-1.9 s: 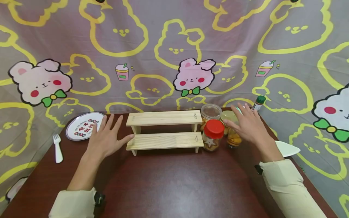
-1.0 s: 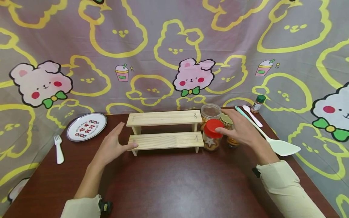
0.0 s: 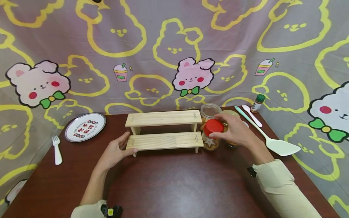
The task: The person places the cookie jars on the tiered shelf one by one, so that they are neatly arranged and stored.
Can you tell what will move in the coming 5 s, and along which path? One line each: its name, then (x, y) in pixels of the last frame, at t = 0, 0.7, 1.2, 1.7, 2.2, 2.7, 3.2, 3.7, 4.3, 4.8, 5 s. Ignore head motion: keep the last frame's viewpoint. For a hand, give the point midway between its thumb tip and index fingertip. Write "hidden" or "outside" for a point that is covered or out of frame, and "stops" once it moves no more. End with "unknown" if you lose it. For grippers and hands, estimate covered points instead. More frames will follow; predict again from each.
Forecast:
red-lidded cookie jar with star: (212, 134) (212, 134) (214, 131) (215, 123) (211, 113) (202, 109) (196, 108) (187, 106) (175, 105) (164, 105) (159, 105)
right hand: (211, 127) (212, 127) (215, 121) (217, 109) (214, 96) (203, 95) (195, 94) (186, 93) (172, 91) (160, 92) (154, 92)

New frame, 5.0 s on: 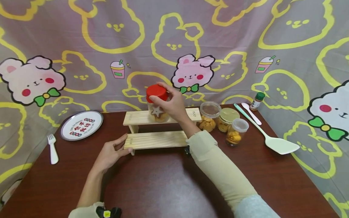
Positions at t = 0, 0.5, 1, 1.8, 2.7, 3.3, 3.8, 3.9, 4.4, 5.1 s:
red-lidded cookie jar with star: (158, 104) (148, 103) (142, 102) stops
right hand: (153, 90) (143, 89) (137, 88) (145, 88) (174, 100) (202, 99) (209, 100) (209, 100) (209, 101) (209, 108)

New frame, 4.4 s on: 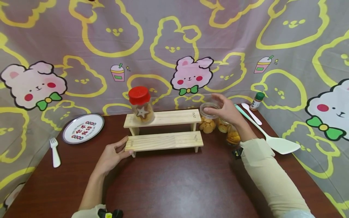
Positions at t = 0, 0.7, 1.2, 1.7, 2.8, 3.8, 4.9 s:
large clear cookie jar: (209, 118) (208, 118) (208, 118) (210, 114) (213, 101) (206, 102) (189, 103)
right hand: (208, 102) (208, 109) (208, 109) (210, 104) (215, 90) (211, 90) (187, 90)

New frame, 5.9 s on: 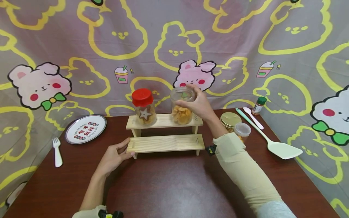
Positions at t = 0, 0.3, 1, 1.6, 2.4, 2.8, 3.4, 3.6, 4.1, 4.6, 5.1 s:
small clear cookie jar with translucent lid: (242, 132) (242, 132) (242, 132) (242, 132) (242, 132) (238, 137) (236, 137) (234, 137) (225, 136) (217, 133) (207, 135)
right hand: (181, 92) (183, 91) (203, 95) (228, 105) (233, 123) (235, 128) (235, 129) (233, 128) (225, 125) (218, 124) (207, 124)

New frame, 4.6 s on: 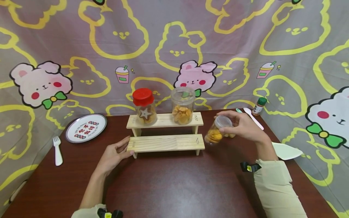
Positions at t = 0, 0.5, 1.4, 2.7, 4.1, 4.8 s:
small clear cookie jar with translucent lid: (218, 131) (208, 132) (197, 131) (175, 134) (149, 137) (145, 136)
right hand: (218, 124) (208, 124) (192, 122) (169, 126) (141, 129) (136, 129)

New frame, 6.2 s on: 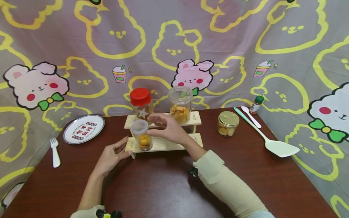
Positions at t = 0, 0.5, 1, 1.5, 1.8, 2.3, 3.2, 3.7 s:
right hand: (147, 125) (164, 124) (182, 120) (205, 112) (222, 106) (235, 108) (228, 118) (228, 119)

